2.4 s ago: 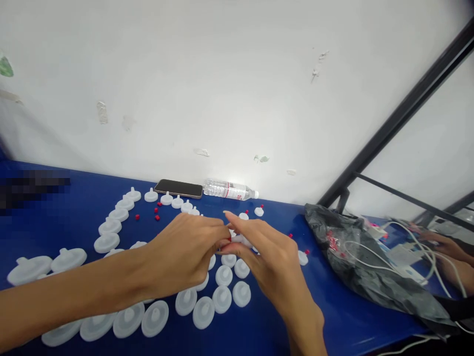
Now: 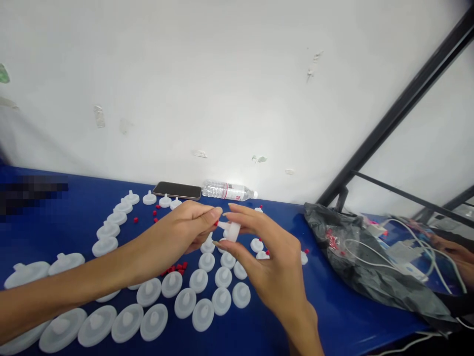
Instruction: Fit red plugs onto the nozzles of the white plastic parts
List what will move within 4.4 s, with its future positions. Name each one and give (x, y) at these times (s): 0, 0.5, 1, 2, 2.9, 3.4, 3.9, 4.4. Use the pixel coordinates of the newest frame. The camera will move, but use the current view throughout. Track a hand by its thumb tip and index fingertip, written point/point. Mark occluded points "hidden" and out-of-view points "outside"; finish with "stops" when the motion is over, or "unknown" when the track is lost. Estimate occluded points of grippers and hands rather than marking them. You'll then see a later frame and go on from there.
white plastic nozzle cap: (232, 230) (232, 232) (229, 231) (275, 288) (275, 288) (275, 288) (275, 288) hidden
white plastic nozzle cap: hidden hidden hidden hidden hidden (256, 238) (251, 229) (241, 232)
small red plug: hidden hidden hidden (201, 240) (200, 238) (206, 236) (213, 232) (221, 228)
left hand: (231, 216)/(195, 233) (230, 217)/(199, 240) (224, 210)/(206, 244) (185, 259)/(182, 265) (179, 256)/(178, 263) (180, 250)/(183, 260) (201, 235)/(200, 242) (223, 230)/(225, 234)
right hand: (222, 239)/(226, 217) (231, 238)/(217, 211) (217, 235)/(214, 212) (238, 259)/(236, 255) (238, 231)/(241, 244) (239, 228)/(248, 249) (238, 236)/(244, 225) (231, 242)/(231, 224)

